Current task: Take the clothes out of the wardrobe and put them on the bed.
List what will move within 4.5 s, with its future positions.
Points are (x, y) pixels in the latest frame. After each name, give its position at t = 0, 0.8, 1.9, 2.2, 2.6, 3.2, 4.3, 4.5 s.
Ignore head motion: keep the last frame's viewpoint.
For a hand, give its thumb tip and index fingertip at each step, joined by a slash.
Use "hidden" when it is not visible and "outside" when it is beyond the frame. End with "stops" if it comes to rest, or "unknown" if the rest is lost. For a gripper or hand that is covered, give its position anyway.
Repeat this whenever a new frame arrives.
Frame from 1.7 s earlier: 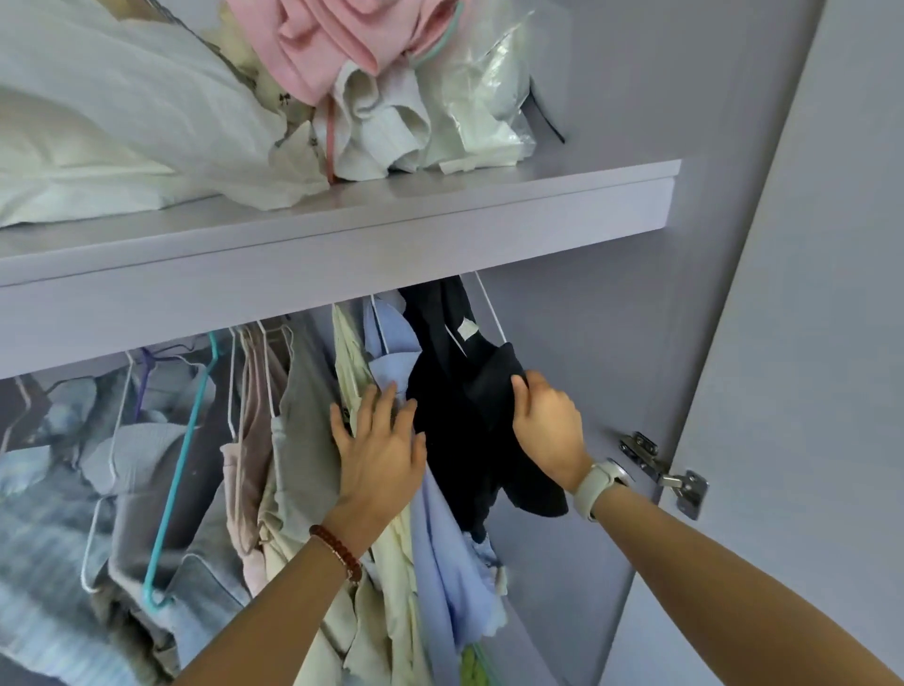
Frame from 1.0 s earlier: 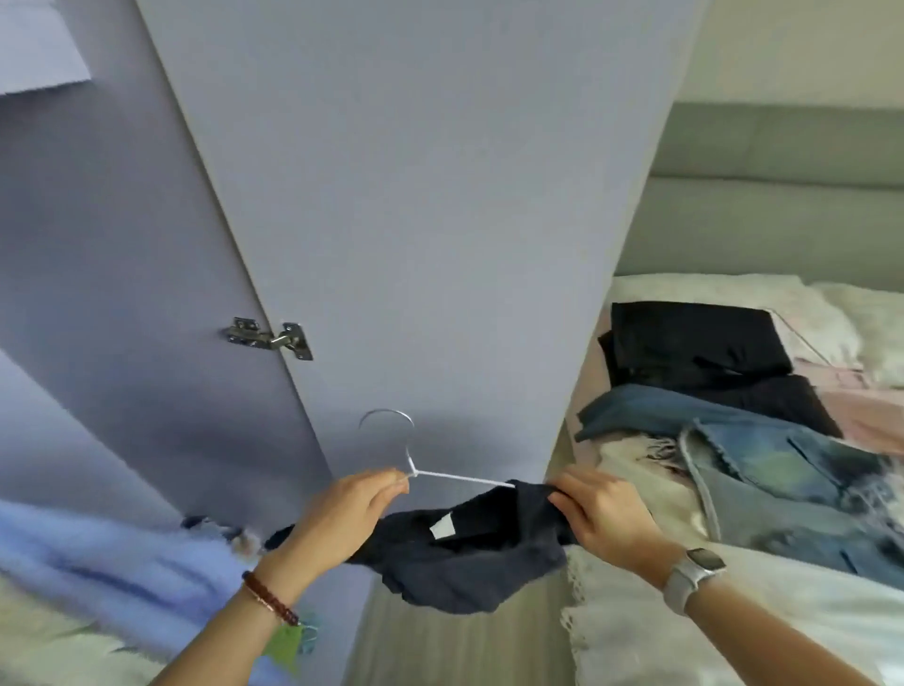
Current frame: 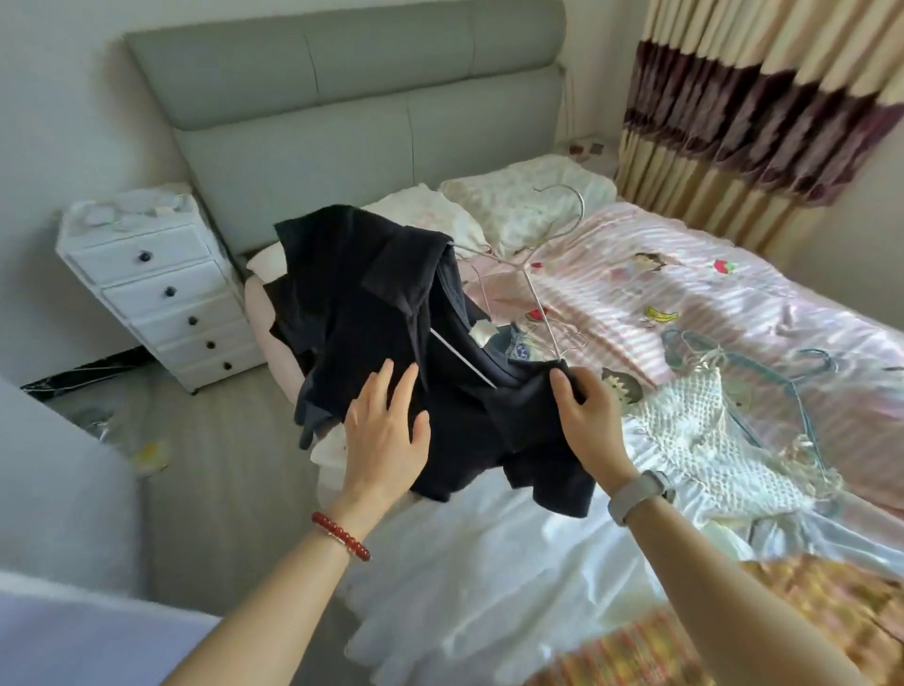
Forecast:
black collared short-sleeve top on hanger: (445, 403) (473, 407) hidden hidden hidden hidden (487, 396) (487, 396)
left hand: (421, 410)/(410, 365) (486, 438)/(479, 419) unknown
right hand: (554, 372)/(552, 385) (580, 387)/(587, 373) unknown

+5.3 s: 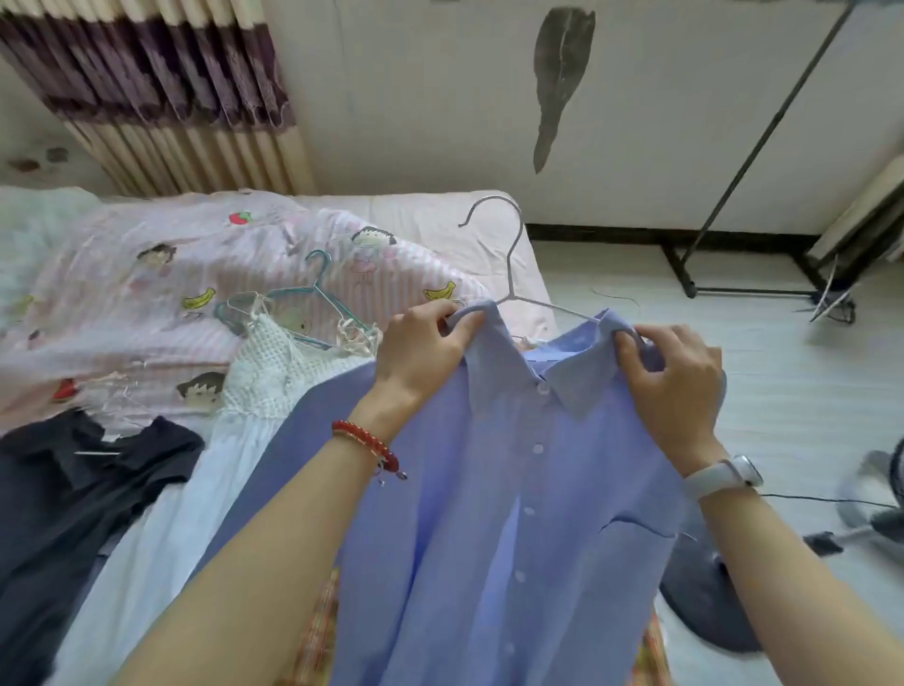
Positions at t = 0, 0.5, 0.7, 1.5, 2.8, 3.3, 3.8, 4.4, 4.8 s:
light blue button-up shirt on hanger: (516, 516) (477, 504) (473, 496) (422, 443) stops
cream dress with black bows on hanger: hidden hidden hidden hidden hidden hidden hidden outside (137, 557)
left hand: (472, 308)/(466, 323) (410, 462)/(397, 429) (390, 452)/(376, 423) outside unknown
right hand: (624, 330)/(628, 336) (521, 352)/(523, 332) (493, 378)/(495, 355) outside unknown

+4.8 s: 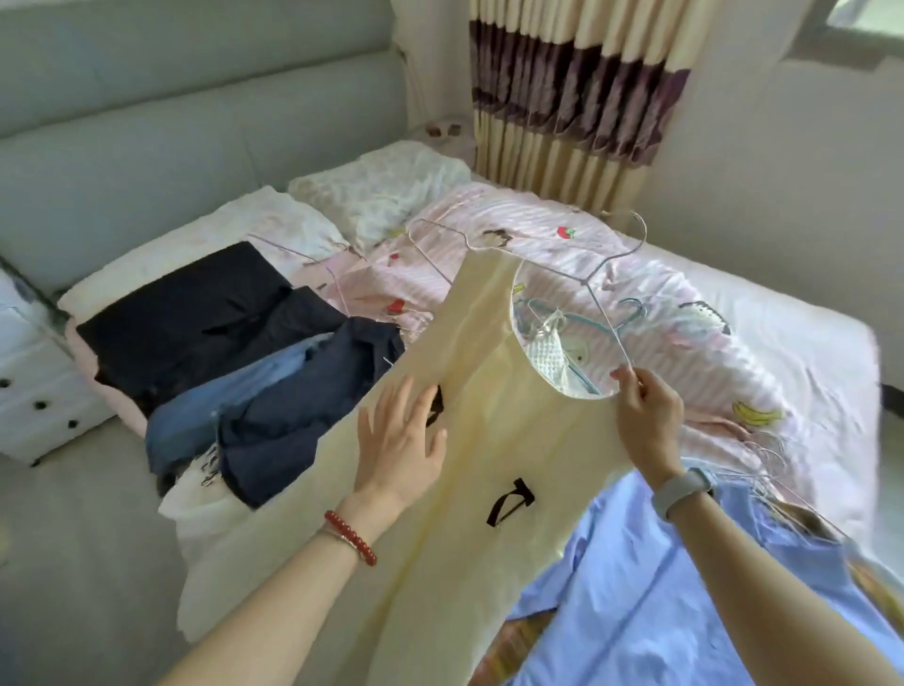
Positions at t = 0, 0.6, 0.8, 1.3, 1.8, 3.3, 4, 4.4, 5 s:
cream dress with black bows on hanger: (445, 509) (479, 488) (473, 492) (425, 502) stops
grey dog-print T-shirt on hanger: hidden hidden hidden hidden hidden hidden outside outside (234, 424)
left hand: (442, 420)/(430, 376) (491, 464)/(484, 432) (478, 460)/(472, 425) (305, 480)/(290, 442) unknown
right hand: (626, 371)/(610, 378) (635, 365)/(639, 358) (600, 380)/(607, 358) (385, 440)/(378, 415) outside unknown

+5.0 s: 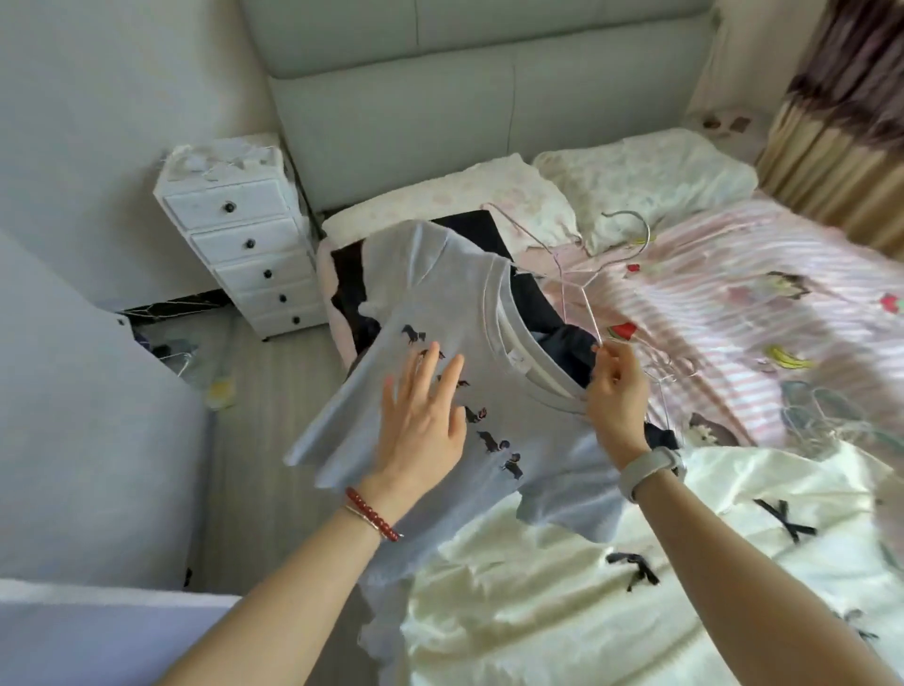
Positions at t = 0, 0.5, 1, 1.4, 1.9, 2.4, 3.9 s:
grey dog-print T-shirt on hanger: (452, 417) (519, 432) (508, 422) stops
left hand: (457, 400)/(456, 348) (506, 469)/(497, 441) (429, 458)/(425, 428) outside unknown
right hand: (606, 354)/(594, 352) (665, 389)/(662, 382) (516, 418)/(517, 387) (160, 631)/(150, 599) unknown

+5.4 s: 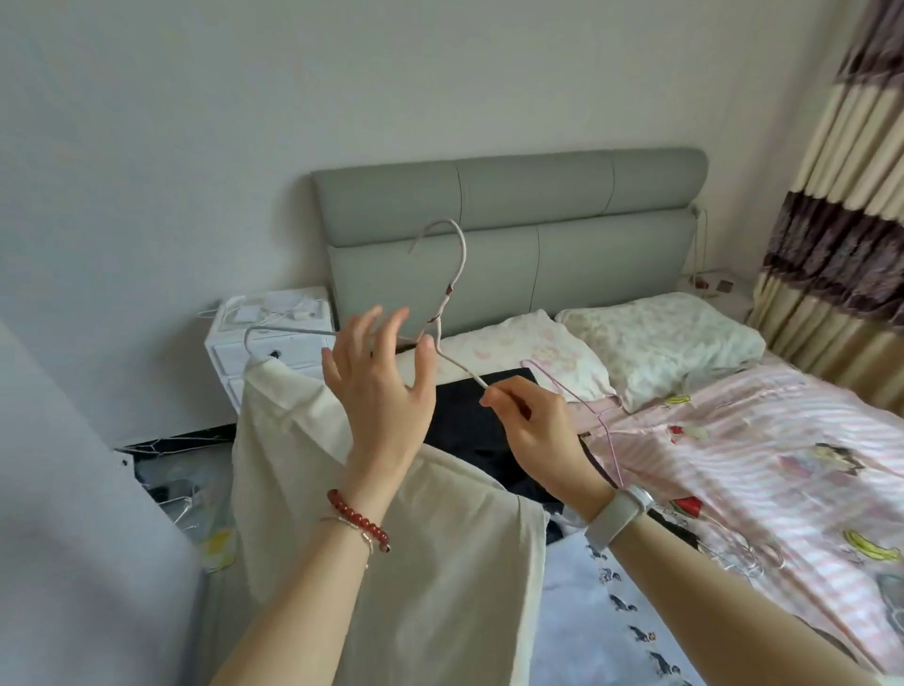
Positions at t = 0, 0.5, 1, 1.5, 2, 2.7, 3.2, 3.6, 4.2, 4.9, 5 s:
beige trousers on hanger: (403, 552) (471, 416) (469, 444) outside stops
left hand: (423, 335)/(406, 317) (498, 408)/(483, 381) (510, 487)/(502, 461) (513, 469)/(511, 443) (505, 541)/(498, 521) unknown
right hand: (489, 389)/(479, 403) (580, 376)/(571, 375) (597, 436)/(610, 419) (589, 450)/(592, 432) (600, 534)/(592, 509) unknown

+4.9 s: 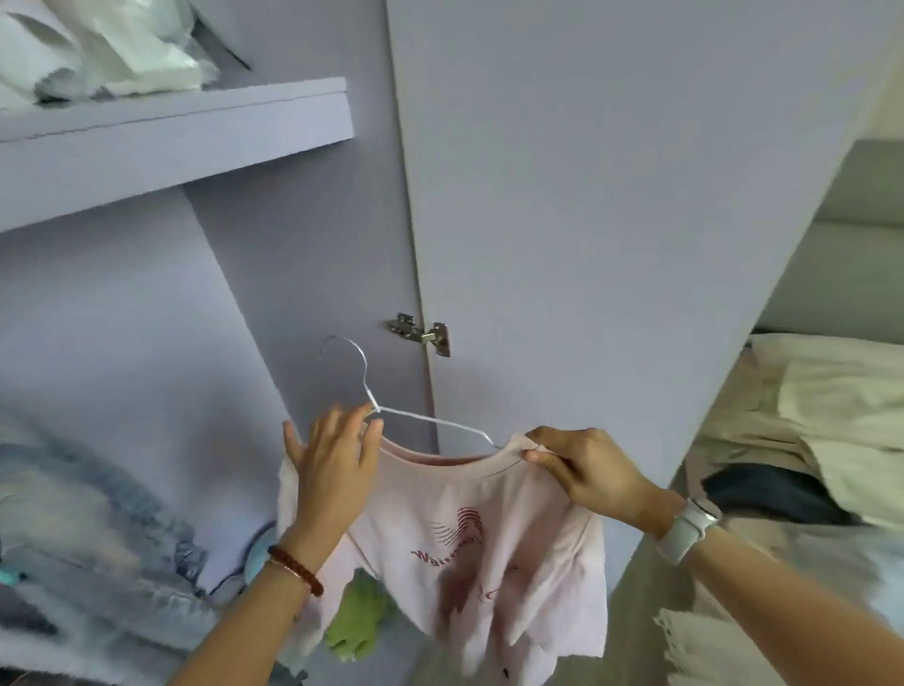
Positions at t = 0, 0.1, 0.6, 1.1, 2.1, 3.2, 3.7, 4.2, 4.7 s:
pink printed T-shirt on hanger: (459, 552) (528, 569) (780, 648) (847, 625) outside hidden hidden hidden hidden
left hand: (371, 420)/(366, 409) (444, 438)/(455, 457) (776, 484)/(766, 492) (835, 486)/(805, 489) unknown
right hand: (522, 448)/(521, 451) (607, 465)/(599, 463) outside outside unknown

